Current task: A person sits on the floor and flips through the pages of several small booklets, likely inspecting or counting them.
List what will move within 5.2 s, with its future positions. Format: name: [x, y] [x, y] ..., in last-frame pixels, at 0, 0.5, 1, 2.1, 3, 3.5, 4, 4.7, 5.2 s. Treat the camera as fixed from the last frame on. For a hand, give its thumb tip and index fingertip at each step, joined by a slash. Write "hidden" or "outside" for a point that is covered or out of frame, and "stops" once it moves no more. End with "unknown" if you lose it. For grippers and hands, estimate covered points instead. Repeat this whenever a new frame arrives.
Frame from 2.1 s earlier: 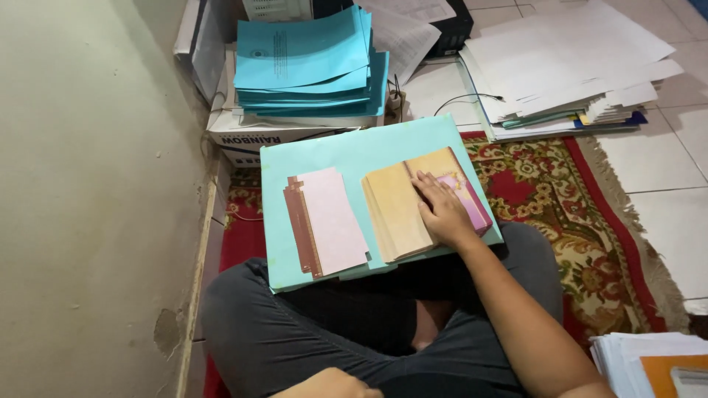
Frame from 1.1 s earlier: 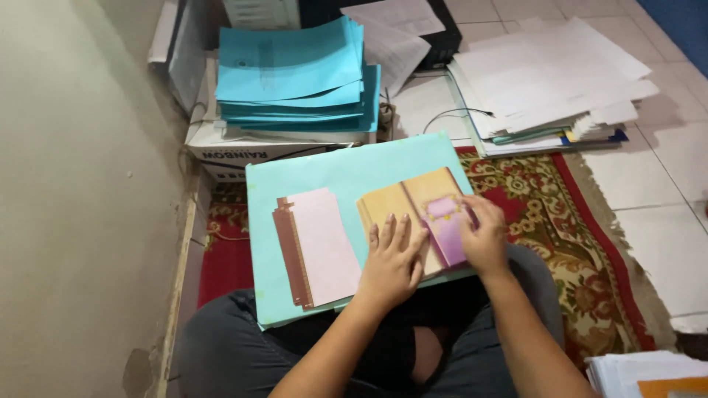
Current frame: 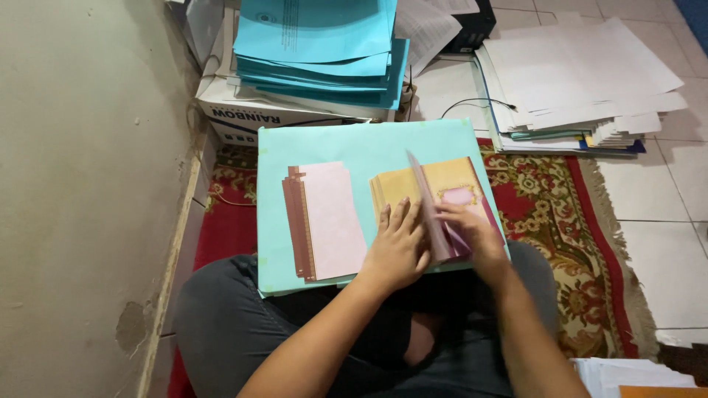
pink and gold invitation card: [426, 212] [405, 212] [405, 217] [408, 218] [411, 218] [408, 217] [407, 218] [407, 215] [373, 215]
left hand: [428, 255]/[429, 225] [424, 242]/[432, 205] [422, 200]/[422, 169] [418, 201]/[416, 170] [420, 200]/[418, 171] [421, 200]/[417, 171] [429, 201]/[424, 170] [451, 291]/[442, 232] [388, 275]/[408, 256]
right hand: [462, 220]/[434, 223] [437, 231]/[427, 223] [448, 235]/[429, 219] [448, 241]/[432, 208] [433, 201]/[420, 174] [445, 229]/[430, 198] [442, 226]/[432, 196] [441, 216]/[438, 196] [440, 219]/[438, 198]

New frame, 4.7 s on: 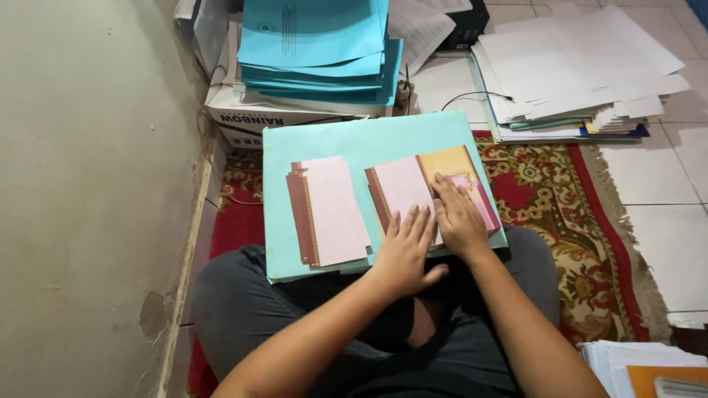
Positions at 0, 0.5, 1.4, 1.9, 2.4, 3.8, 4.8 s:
pink and gold invitation card: [403, 203] [366, 202] [327, 210] stops
pink and gold invitation card: [458, 188] [458, 188] [426, 194] [417, 191] [402, 192] [399, 202] [401, 203]
left hand: [445, 272]/[435, 217] [380, 255]/[396, 235] [430, 231]/[434, 198] [430, 232]/[428, 199] [420, 237]/[422, 202] [413, 215]/[407, 185] [412, 214]/[406, 184]
right hand: [434, 202]/[431, 184] [432, 205]/[430, 185] [449, 200]/[446, 189] [477, 200]/[475, 182] [435, 211]/[424, 195] [436, 215]/[417, 187] [422, 181]/[410, 158]

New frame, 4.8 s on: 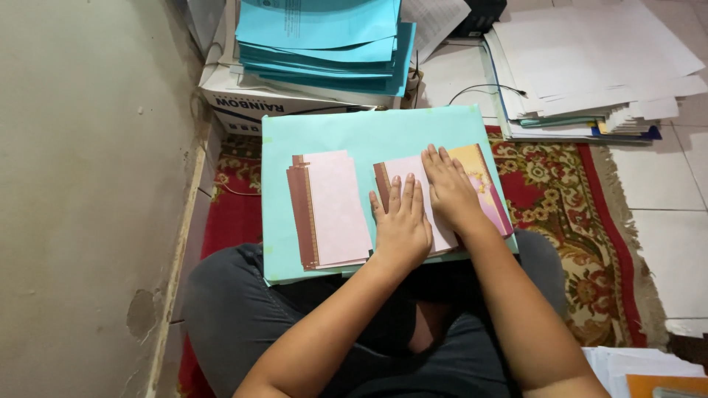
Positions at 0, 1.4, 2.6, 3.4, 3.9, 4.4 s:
pink and gold invitation card: [414, 206] [404, 205] [408, 217] [323, 198] stops
left hand: [423, 216]/[418, 183] [441, 188]/[436, 160] [445, 288]/[444, 222] outside [317, 378]/[323, 372] [370, 394]/outside
right hand: [433, 180]/[422, 154] [451, 227]/[442, 192] [444, 219]/[443, 192] [460, 336]/[452, 338] outside outside

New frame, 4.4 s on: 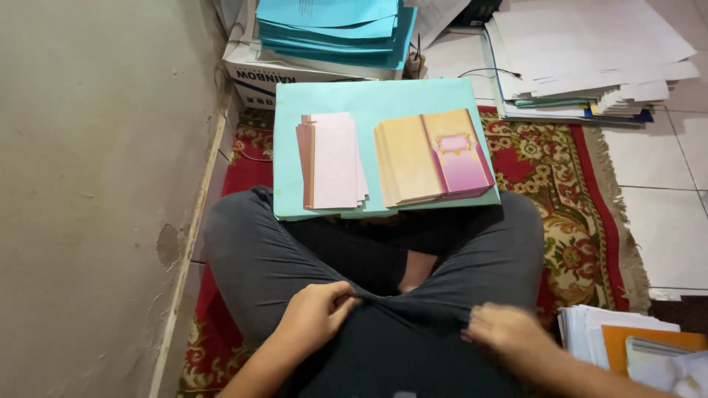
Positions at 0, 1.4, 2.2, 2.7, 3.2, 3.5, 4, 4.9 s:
pink and gold invitation card: [434, 156] [434, 156] [422, 153] [415, 151] [394, 149] stops
left hand: [357, 301]/[354, 307] [273, 139]/[270, 140] [423, 179]/[426, 151] [419, 175]/[420, 152] [381, 153]/[388, 136] [406, 166]/[409, 151] [404, 172]/[410, 148] [402, 172]/[410, 144]
right hand: [465, 338]/[471, 336] [466, 147]/[480, 149] [459, 157]/[471, 140] [443, 153]/[421, 150] [421, 167]/[416, 157] [422, 168]/[416, 158] [424, 163]/[411, 137] [427, 179]/[417, 149]

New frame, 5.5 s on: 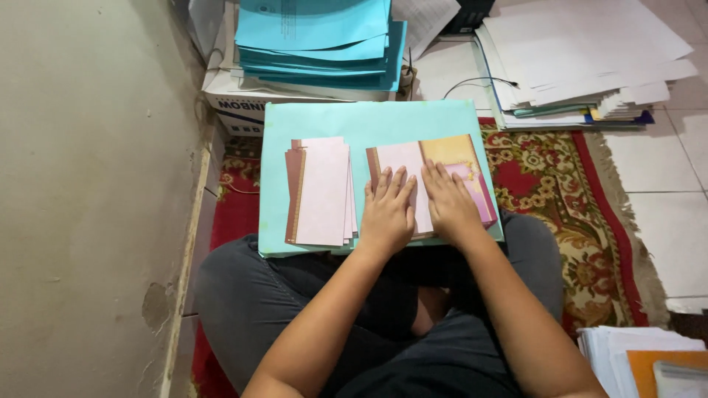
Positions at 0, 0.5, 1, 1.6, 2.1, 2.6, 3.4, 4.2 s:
pink and gold invitation card: [398, 189] [402, 192] [397, 189] [398, 190] [399, 192] [400, 219] [320, 188] [320, 188]
pink and gold invitation card: [456, 177] [456, 177] [456, 177] [456, 177] [456, 177] [456, 177] [456, 177] [430, 188]
left hand: [410, 210]/[414, 179] [424, 159]/[421, 138] [420, 201]/[411, 168] [418, 200]/[410, 169] [424, 157]/[419, 134] [407, 266]/[425, 218] [382, 219]/[369, 200] [433, 217]/[434, 186]
right hand: [433, 200]/[421, 169] [439, 222]/[428, 188] [436, 205]/[423, 176] [436, 213]/[424, 181] [438, 223]/[427, 188] [439, 214]/[430, 187] [425, 222]/[431, 188] [470, 203]/[489, 185]

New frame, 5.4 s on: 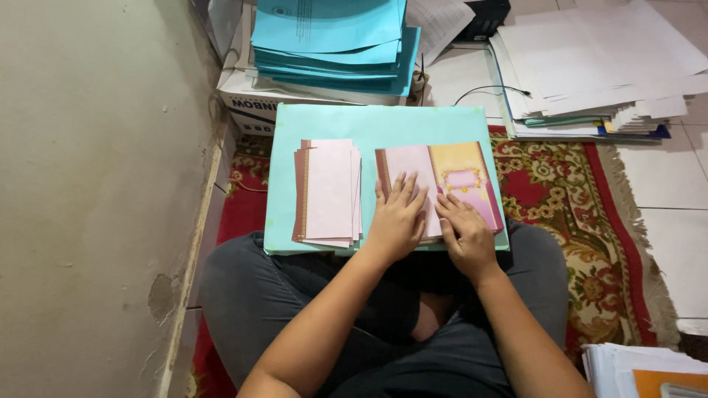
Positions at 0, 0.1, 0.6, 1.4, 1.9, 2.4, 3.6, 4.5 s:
left hand: [424, 217]/[428, 188] [424, 216]/[426, 187] [423, 215]/[425, 186] [425, 212]/[420, 182] [425, 214]/[421, 183] [425, 213]/[421, 182] [417, 167]/[410, 141] [435, 189]/[437, 163]
right hand: [440, 221]/[433, 202] [442, 221]/[434, 202] [435, 177]/[421, 151] [439, 179]/[430, 152] [441, 209]/[422, 177] [439, 212]/[429, 179] [431, 183]/[424, 156] [444, 221]/[449, 189]

